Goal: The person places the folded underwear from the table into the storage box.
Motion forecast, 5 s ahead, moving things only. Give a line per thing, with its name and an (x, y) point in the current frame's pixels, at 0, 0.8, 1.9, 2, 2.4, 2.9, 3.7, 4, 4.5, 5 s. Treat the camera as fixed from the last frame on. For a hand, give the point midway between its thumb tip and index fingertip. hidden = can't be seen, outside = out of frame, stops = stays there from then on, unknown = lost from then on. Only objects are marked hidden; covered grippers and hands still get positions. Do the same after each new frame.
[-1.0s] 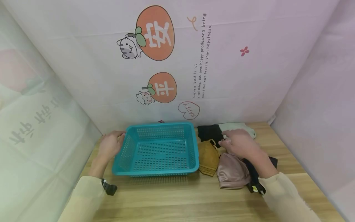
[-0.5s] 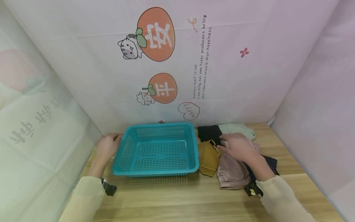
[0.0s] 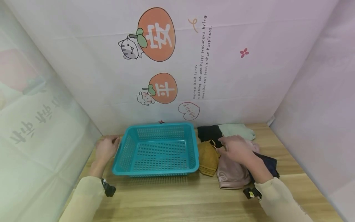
right hand: (222, 145) (222, 147) (220, 149) (220, 149) (218, 151) (216, 154) (214, 155) (213, 156) (212, 156) (213, 159)

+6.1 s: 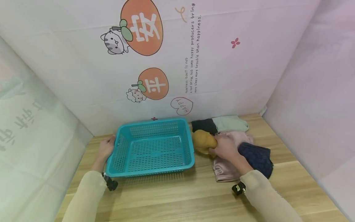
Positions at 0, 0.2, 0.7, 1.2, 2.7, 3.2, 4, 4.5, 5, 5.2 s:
mustard yellow bra: (205, 142) (207, 139) (207, 134) (196, 131) (166, 154) (167, 154) stops
right hand: (216, 148) (218, 145) (220, 140) (208, 136) (176, 153) (176, 152) (192, 137) (200, 137) (208, 138) (212, 139)

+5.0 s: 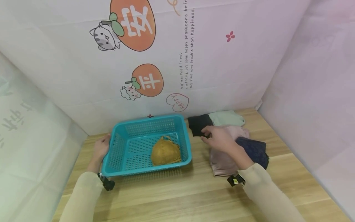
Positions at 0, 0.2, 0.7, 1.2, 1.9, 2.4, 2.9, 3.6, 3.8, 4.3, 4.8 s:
pink satin bra: (224, 162) (224, 162) (224, 162) (224, 162) (224, 162) (224, 162) (223, 159) (214, 159) (213, 157) (213, 150) (211, 139)
right hand: (205, 135) (208, 135) (217, 135) (226, 141) (229, 155) (227, 161) (226, 162) (221, 162) (221, 160) (220, 152) (216, 141)

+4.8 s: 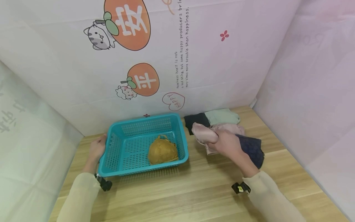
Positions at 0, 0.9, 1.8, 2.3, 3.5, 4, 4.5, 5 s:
pink satin bra: (205, 136) (192, 127) (181, 128) (171, 133) (160, 141) (161, 147) stops
right hand: (213, 139) (202, 133) (191, 133) (182, 137) (170, 144) (170, 145) (172, 142) (177, 137)

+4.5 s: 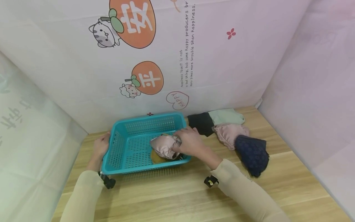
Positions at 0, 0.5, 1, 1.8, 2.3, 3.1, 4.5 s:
right hand: (176, 142) (181, 137) (189, 134) (199, 133) (204, 133) (215, 134) (240, 137)

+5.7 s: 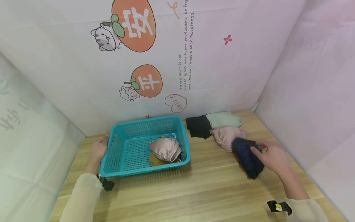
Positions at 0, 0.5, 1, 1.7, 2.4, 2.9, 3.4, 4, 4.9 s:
navy lace bra: (248, 157) (248, 157) (249, 156) (247, 155) (238, 155) (237, 151) (232, 144) (224, 137) (206, 129)
right hand: (257, 146) (258, 151) (257, 157) (254, 161) (250, 162) (248, 161) (244, 155) (234, 145) (219, 138)

